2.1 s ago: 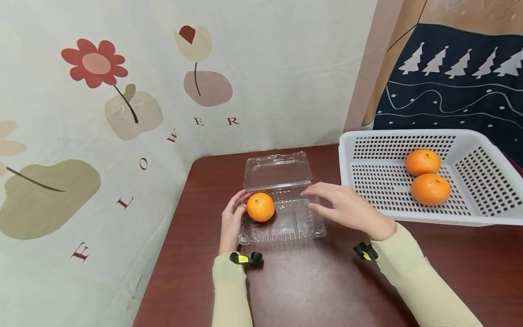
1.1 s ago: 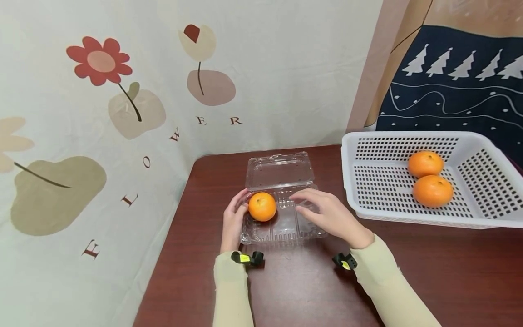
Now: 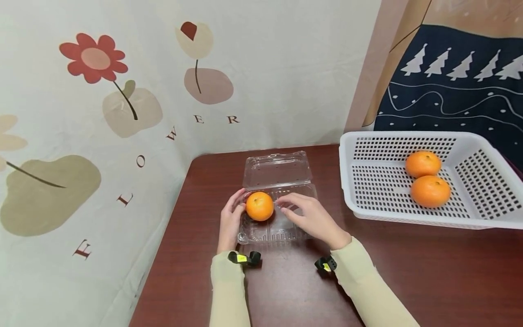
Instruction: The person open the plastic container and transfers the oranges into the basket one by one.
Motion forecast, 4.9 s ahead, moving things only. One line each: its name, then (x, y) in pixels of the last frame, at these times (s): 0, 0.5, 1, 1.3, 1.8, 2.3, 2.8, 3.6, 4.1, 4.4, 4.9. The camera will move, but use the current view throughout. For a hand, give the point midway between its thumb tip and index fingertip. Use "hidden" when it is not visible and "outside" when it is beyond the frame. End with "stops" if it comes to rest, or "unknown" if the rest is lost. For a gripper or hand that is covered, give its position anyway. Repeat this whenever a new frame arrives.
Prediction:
orange: (260, 206) (260, 206) (260, 206) (259, 206) (259, 206) (259, 209) (259, 211) (258, 214) stops
right hand: (271, 208) (264, 210) (261, 207) (257, 210) (253, 212) (253, 215) (251, 217) (252, 217) (252, 217) (253, 218) (251, 221)

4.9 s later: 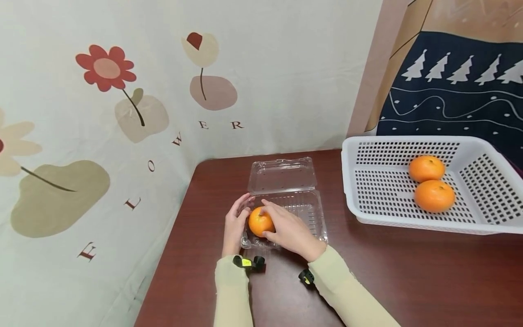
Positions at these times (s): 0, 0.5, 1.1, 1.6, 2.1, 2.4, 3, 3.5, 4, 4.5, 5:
orange: (261, 222) (261, 223) (261, 222) (261, 223) (261, 223) (262, 222) (264, 215) (268, 211) (270, 208) (272, 204) (274, 202)
right hand: (254, 225) (252, 225) (249, 225) (249, 227) (249, 226) (250, 225) (253, 215) (256, 212) (258, 208) (261, 204) (263, 203)

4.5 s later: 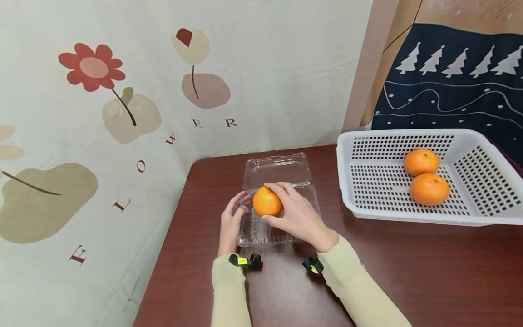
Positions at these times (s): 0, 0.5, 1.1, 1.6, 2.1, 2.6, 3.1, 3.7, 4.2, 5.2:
orange: (267, 203) (269, 200) (270, 200) (270, 202) (271, 203) (280, 198) (291, 191) (302, 187) (305, 195) (330, 177)
right hand: (257, 203) (258, 201) (259, 202) (259, 204) (260, 205) (269, 199) (280, 192) (289, 191) (294, 199) (321, 180)

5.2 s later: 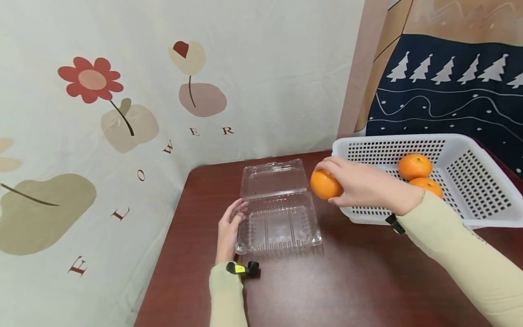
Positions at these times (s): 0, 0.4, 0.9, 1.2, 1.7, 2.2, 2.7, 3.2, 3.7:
orange: (326, 183) (346, 169) (366, 165) (368, 167) (366, 173) (369, 182) (374, 182) stops
right hand: (318, 186) (335, 172) (353, 169) (357, 171) (355, 177) (356, 182) stops

